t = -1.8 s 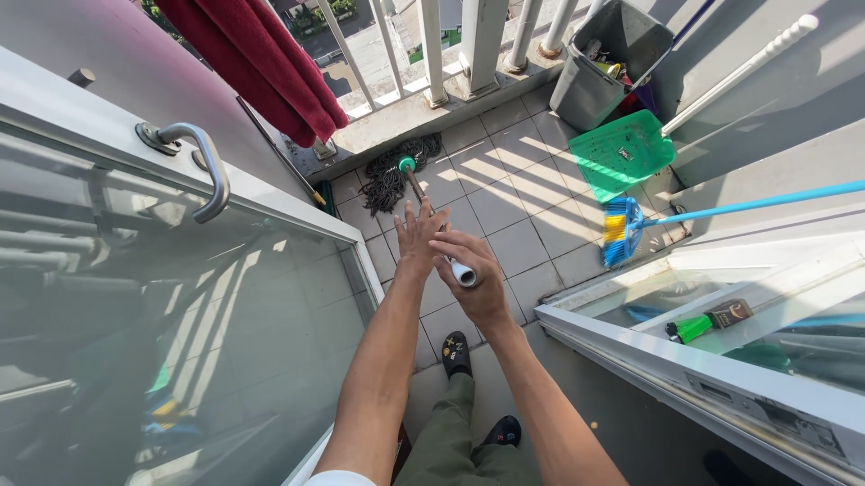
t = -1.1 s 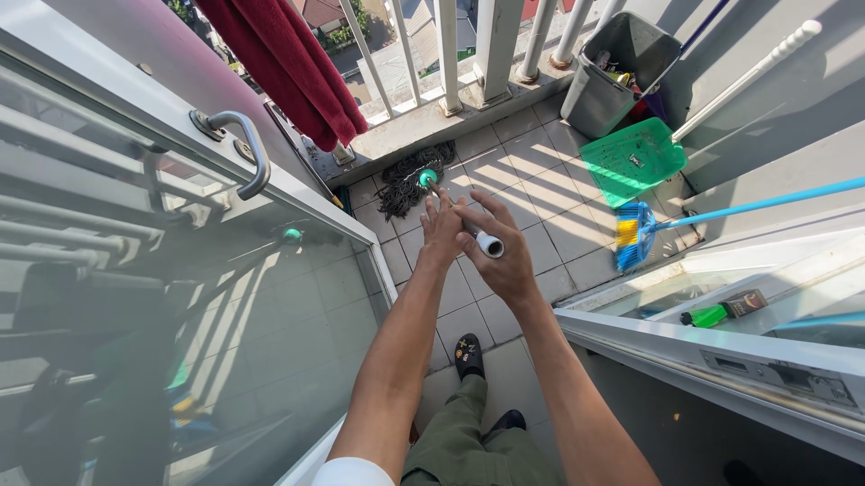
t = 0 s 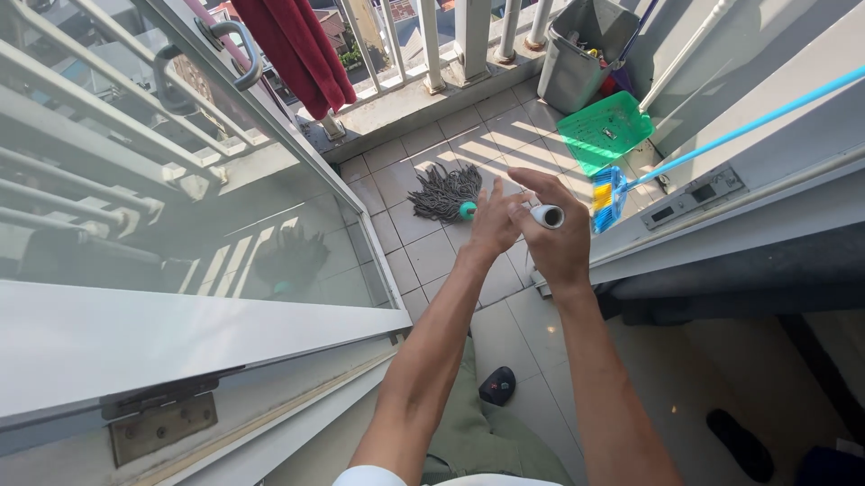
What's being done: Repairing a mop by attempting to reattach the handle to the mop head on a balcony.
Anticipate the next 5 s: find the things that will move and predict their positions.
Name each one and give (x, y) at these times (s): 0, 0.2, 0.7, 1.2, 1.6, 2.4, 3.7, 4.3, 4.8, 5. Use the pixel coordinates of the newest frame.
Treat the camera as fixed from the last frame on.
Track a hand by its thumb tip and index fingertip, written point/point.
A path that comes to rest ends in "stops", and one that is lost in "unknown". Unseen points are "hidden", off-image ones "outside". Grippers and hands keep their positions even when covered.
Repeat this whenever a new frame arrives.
grey string mop with green cap and long handle: (468, 211) (475, 234) (457, 239) (455, 187) (451, 119) (438, 47) (398, 84) (373, 125) (389, 107) (416, 87)
left hand: (529, 215)/(535, 192) (536, 237)/(544, 204) (513, 240)/(519, 220) (513, 204)/(512, 186) (499, 159)/(495, 147) (472, 110)/(473, 97) (468, 131)/(467, 114) (447, 147)/(446, 129) (471, 110)/(459, 72) (495, 93)/(486, 48)
right hand: (515, 210)/(514, 172) (534, 217)/(542, 178) (512, 230)/(516, 199) (506, 183)/(507, 159) (490, 121)/(492, 99) (453, 77)/(458, 59) (454, 96)/(451, 74) (438, 105)/(430, 88) (463, 68)/(457, 52) (488, 43)/(481, 25)

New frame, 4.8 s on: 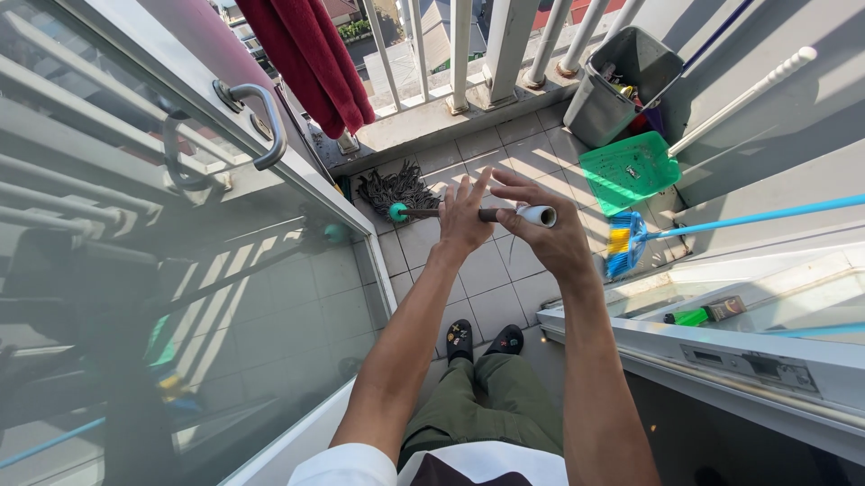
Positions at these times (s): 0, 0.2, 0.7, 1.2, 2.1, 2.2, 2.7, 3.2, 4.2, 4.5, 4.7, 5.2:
grey string mop with green cap and long handle: (408, 213) (442, 201) (556, 180) (596, 189) (533, 256) (515, 266) (445, 317) (406, 345) (400, 365) (418, 359) (449, 354) (537, 309)
left hand: (497, 210)/(489, 167) (525, 198)/(524, 151) (610, 208)/(609, 154) (648, 235)/(645, 178) (596, 268)/(619, 227) (582, 278)/(603, 241) (529, 313)/(549, 278) (499, 325)/(515, 294) (504, 336)/(506, 297) (513, 317)/(520, 290) (540, 309)/(552, 286) (598, 286)/(608, 256)
right hand: (500, 216)/(496, 193) (534, 204)/(529, 179) (609, 208)/(610, 181) (644, 218)/(645, 194) (643, 276)/(653, 248) (629, 294)/(637, 266) (563, 347)/(567, 312) (513, 366)/(516, 324) (527, 375)/(530, 329) (554, 359)/(560, 317) (587, 351)/(596, 309) (649, 313)/(670, 276)

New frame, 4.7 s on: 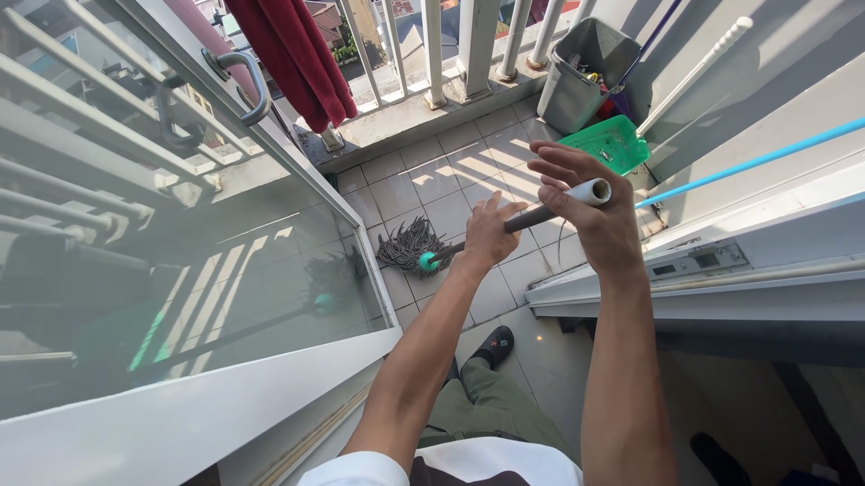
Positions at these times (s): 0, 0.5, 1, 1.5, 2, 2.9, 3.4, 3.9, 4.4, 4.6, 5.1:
grey string mop with green cap and long handle: (437, 258) (510, 209) (558, 181) (540, 198) (460, 276) (376, 363) (424, 364) (513, 356) (548, 361) (542, 371) (483, 399)
left hand: (519, 227)/(527, 204) (570, 202)/(575, 174) (618, 201)/(619, 162) (596, 215)/(604, 186) (534, 259)/(542, 231) (464, 315)/(467, 295) (505, 314)/(513, 288) (574, 326)/(580, 269) (600, 330)/(611, 278) (597, 336)/(613, 285) (562, 367)/(580, 314)
right hand: (541, 192)/(544, 154) (589, 154)/(598, 113) (610, 144)/(611, 113) (606, 155)/(619, 125) (549, 232)/(568, 204) (456, 332)/(462, 299) (504, 349)/(517, 314) (591, 370)/(607, 337) (636, 383)/(668, 330) (650, 387)/(689, 329) (625, 426)/(659, 400)

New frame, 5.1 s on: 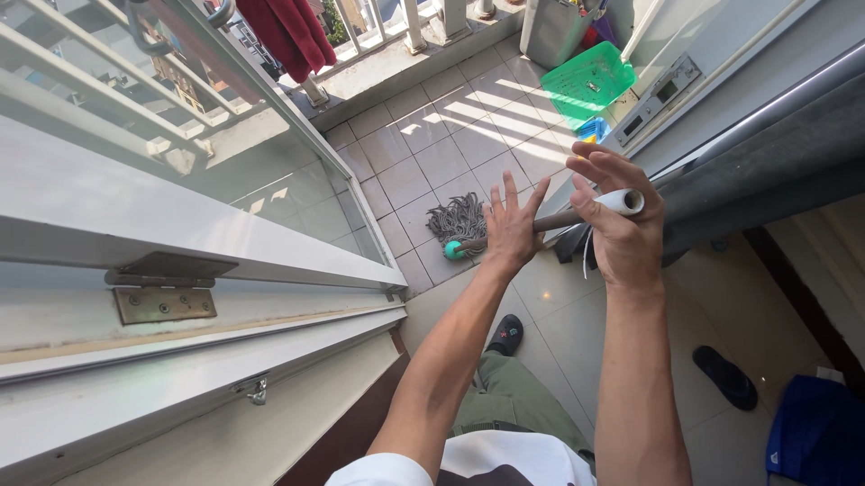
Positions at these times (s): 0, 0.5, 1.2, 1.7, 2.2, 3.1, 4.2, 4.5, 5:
grey string mop with green cap and long handle: (461, 248) (398, 258) (387, 247) (412, 242) (398, 213) (338, 125) (353, 162) (379, 185) (391, 206)
left hand: (539, 238)/(548, 178) (473, 255)/(472, 202) (448, 254)/(415, 215) (476, 230)/(464, 202) (466, 222)/(456, 188) (414, 139)/(408, 123) (422, 173)/(413, 156) (447, 198)/(433, 176) (446, 210)/(436, 193)
right hand: (574, 198)/(597, 158) (472, 257)/(479, 244) (433, 289)/(424, 270) (479, 260)/(463, 240) (469, 237)/(457, 214) (395, 126)/(385, 105) (408, 183)/(390, 162) (437, 208)/(412, 181) (449, 244)/(421, 211)

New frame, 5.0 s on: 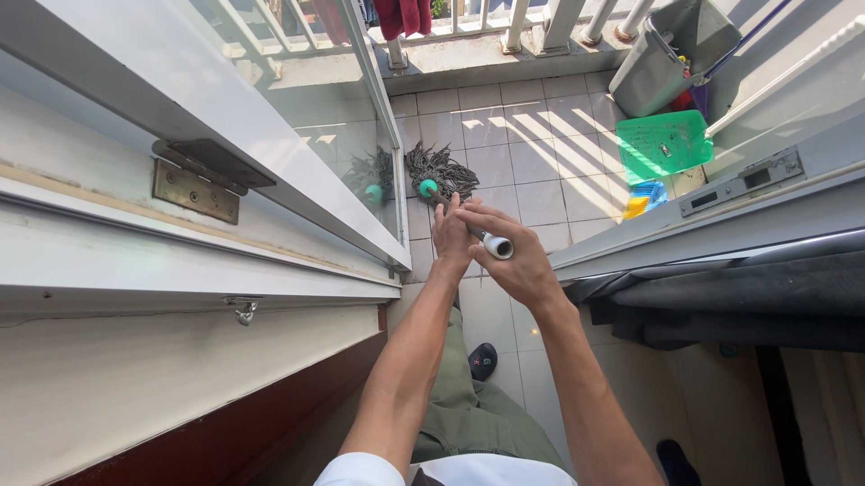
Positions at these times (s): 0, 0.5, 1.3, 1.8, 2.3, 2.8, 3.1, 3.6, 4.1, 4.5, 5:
grey string mop with green cap and long handle: (431, 192) (424, 155) (438, 46) (446, 32) (458, 42) (490, 88) (519, 114) (553, 148) (570, 118) (583, 68) (593, 22)
left hand: (481, 219)/(478, 198) (469, 188)/(469, 175) (463, 113)/(460, 102) (480, 103)/(474, 86) (496, 117)/(497, 88) (525, 156)/(524, 124) (565, 168)/(561, 141) (572, 204)/(580, 182) (575, 182)/(589, 154) (566, 146)/(576, 116) (582, 103)/(591, 70)
right hand: (471, 255)/(459, 211) (460, 201)/(446, 163) (457, 103)/(446, 69) (472, 64)/(471, 48) (491, 51)/(491, 28) (519, 89)/(522, 62) (558, 109)/(561, 85) (578, 165)/(584, 138) (573, 152)/(581, 131) (563, 105)/(572, 82) (581, 52)/(597, 28)

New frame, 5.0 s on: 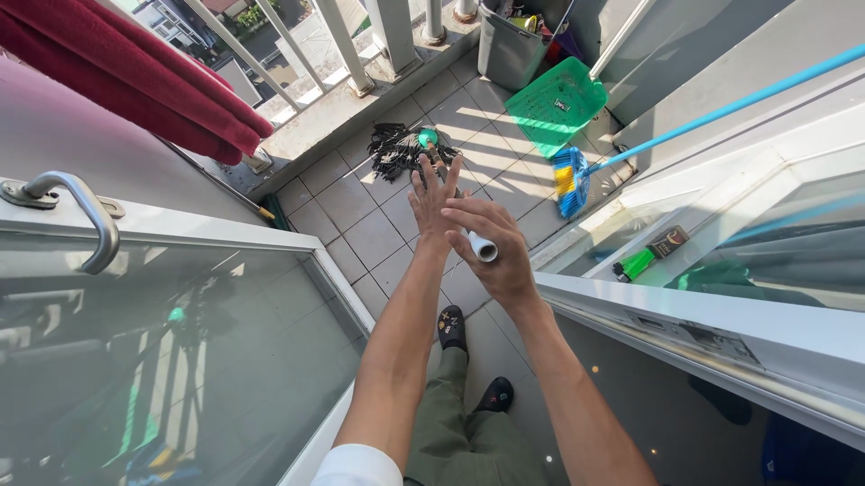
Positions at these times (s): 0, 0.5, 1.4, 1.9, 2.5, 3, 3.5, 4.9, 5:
grey string mop with green cap and long handle: (430, 143) (415, 115) (422, 197) (435, 311) (414, 343) (385, 297) (341, 232) (337, 253) (344, 271)
left hand: (471, 193)/(458, 156) (455, 174)/(456, 152) (492, 205)/(496, 182) (508, 273)/(518, 247) (485, 307)/(480, 282) (456, 285)/(449, 259) (412, 241)/(407, 211) (411, 246)/(408, 219) (418, 256)/(411, 230)
right hand: (444, 240)/(445, 211) (437, 197)/(436, 172) (506, 246)/(500, 227) (552, 351)/(545, 330) (504, 409)/(493, 380) (459, 362)/(448, 341) (388, 279)/(377, 261) (387, 310)/(376, 276) (398, 330)/(383, 296)

